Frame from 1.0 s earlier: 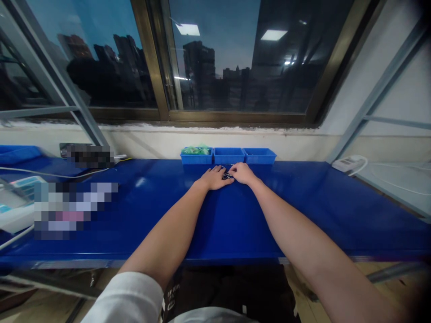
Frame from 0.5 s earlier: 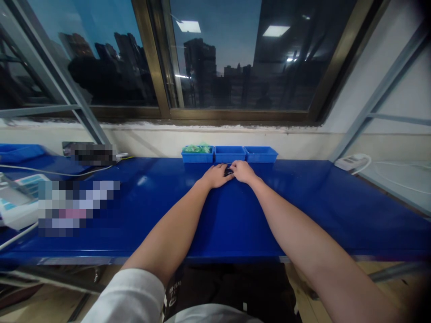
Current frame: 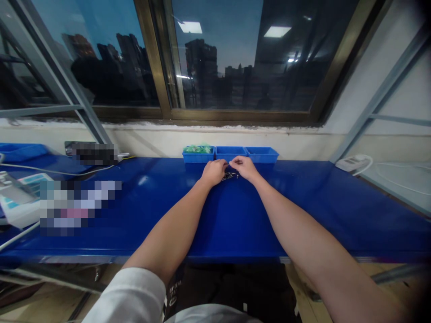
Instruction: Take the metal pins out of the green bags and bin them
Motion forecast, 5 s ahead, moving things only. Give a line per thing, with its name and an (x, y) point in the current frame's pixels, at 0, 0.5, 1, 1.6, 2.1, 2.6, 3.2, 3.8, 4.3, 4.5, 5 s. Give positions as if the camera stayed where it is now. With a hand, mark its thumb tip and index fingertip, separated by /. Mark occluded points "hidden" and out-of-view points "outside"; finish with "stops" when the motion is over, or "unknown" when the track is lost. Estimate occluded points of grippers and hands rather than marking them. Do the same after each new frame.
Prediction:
thin metal pin: (228, 163) (230, 163) (240, 155) hidden hidden hidden hidden hidden hidden hidden hidden
thin metal pin: hidden hidden hidden hidden (231, 169) (229, 165) (230, 164) (239, 154) hidden hidden hidden
left hand: (227, 165)/(227, 166) (228, 164)/(228, 161) (230, 169)/(221, 161) (235, 176)/(225, 167) (235, 178)/(225, 168) (232, 170)/(227, 162) (228, 165)/(227, 168) (225, 162)/(218, 153) (228, 167)/(219, 158) (233, 177)/(223, 167) (234, 177)/(223, 165)
right hand: (230, 163)/(231, 165) (234, 161)/(232, 162) (244, 159)/(244, 152) (243, 161)/(246, 151) (232, 171)/(233, 173) (231, 162)/(232, 169) (231, 161)/(231, 164) (243, 159)/(242, 152) (246, 165)/(251, 151) (244, 162)/(246, 151) (234, 175)/(238, 171)

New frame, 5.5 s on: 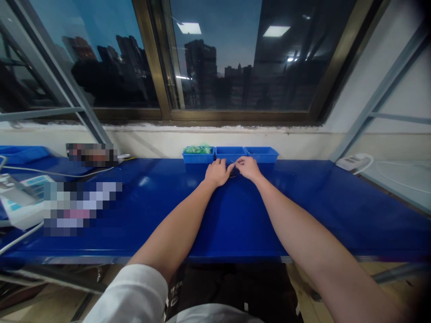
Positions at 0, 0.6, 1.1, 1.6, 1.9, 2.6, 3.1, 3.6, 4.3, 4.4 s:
left hand: (233, 165)/(226, 162) (229, 165)/(230, 165) (229, 164)/(228, 165) (223, 167)/(220, 163) (225, 168)/(221, 167) (234, 177)/(228, 167) (234, 178)/(230, 169) (235, 179)/(231, 169) (227, 167)/(231, 164) (227, 166)/(230, 166)
right hand: (235, 164)/(235, 165) (233, 160)/(233, 162) (233, 160)/(234, 162) (244, 161)/(247, 154) (243, 163)/(249, 152) (227, 171)/(227, 171) (228, 170)/(229, 174) (229, 172)/(228, 174) (230, 165)/(229, 168) (230, 165)/(229, 168)

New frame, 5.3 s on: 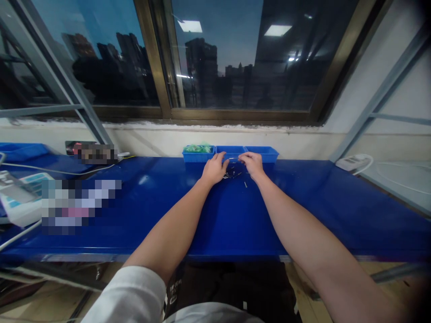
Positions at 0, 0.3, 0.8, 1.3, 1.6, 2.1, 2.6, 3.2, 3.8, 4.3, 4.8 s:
thin metal pin: (234, 158) (251, 154) hidden hidden hidden hidden hidden hidden hidden hidden hidden
thin metal pin: hidden hidden hidden hidden (232, 169) (231, 163) (230, 163) (235, 157) hidden hidden hidden
left hand: (228, 161)/(226, 153) (224, 164)/(221, 156) (235, 175)/(226, 164) (238, 180)/(228, 166) (237, 180)/(228, 167) (235, 169)/(231, 167) (228, 164)/(229, 166) (227, 163)/(226, 160) (227, 167)/(225, 163) (236, 177)/(229, 167) (235, 176)/(231, 171)
right hand: (240, 156)/(238, 158) (252, 158)/(252, 151) (248, 166)/(254, 165) (242, 172)/(244, 168) (236, 172)/(234, 172) (232, 162)/(230, 162) (232, 161)/(232, 162) (241, 158)/(239, 157) (237, 168)/(240, 151) (231, 170)/(227, 169) (232, 169)/(231, 170)

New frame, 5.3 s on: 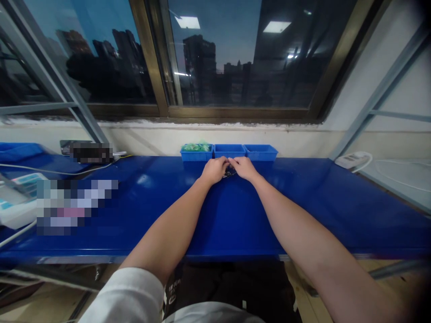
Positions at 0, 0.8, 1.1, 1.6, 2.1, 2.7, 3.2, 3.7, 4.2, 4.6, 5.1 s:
thin metal pin: (228, 160) (228, 161) (234, 152) hidden hidden hidden hidden hidden hidden hidden hidden
thin metal pin: hidden hidden hidden hidden hidden hidden hidden (229, 164) (229, 162) (238, 154) hidden
left hand: (228, 163)/(228, 164) (225, 160)/(222, 164) (223, 158)/(222, 158) (224, 163)/(220, 160) (233, 178)/(223, 165) (233, 177)/(223, 165) unknown
right hand: (229, 159)/(231, 168) (231, 159)/(232, 161) (241, 155)/(239, 153) (250, 159)/(255, 148) (238, 164)/(234, 161) (229, 166)/(231, 162) (236, 166)/(235, 167) (232, 160)/(231, 165) (229, 159)/(230, 162) (243, 156)/(242, 155) (249, 159)/(254, 146)

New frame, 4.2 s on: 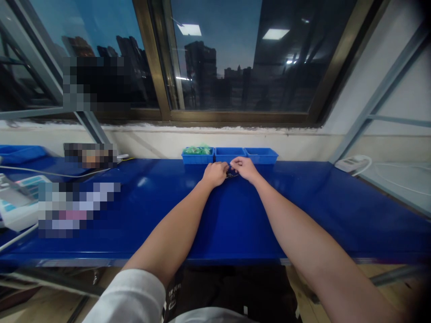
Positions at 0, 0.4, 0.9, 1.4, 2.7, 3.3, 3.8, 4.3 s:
thin metal pin: (230, 165) (239, 157) hidden hidden hidden hidden hidden hidden
thin metal pin: hidden hidden hidden (233, 175) (230, 164) (231, 164) (245, 155) hidden
left hand: (228, 167)/(227, 170) (226, 167)/(222, 160) (228, 168)/(221, 162) (234, 178)/(224, 168) (225, 165)/(226, 166) (227, 164)/(227, 166) (223, 164)/(216, 156) (231, 174)/(220, 165)
right hand: (230, 162)/(231, 165) (244, 159)/(242, 158) (249, 162)/(255, 149) (236, 177)/(233, 175) (233, 162)/(234, 163) (237, 163)/(233, 163) (251, 157)/(249, 155) (246, 165)/(250, 151)

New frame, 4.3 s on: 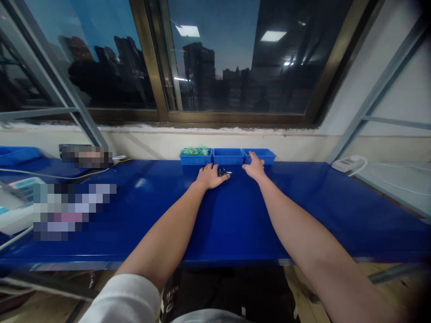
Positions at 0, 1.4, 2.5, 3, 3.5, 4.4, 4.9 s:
thin metal pin: hidden (231, 171) (230, 164) (233, 156) hidden hidden hidden
left hand: (229, 175)/(218, 166) (232, 177)/(228, 172) (226, 166)/(227, 168) (224, 163)/(223, 158) (220, 168)/(219, 166) (230, 171)/(223, 167) (226, 165)/(228, 165)
right hand: (244, 166)/(248, 152) (231, 173)/(229, 175) (232, 158)/(232, 166) (243, 158)/(241, 158) unknown

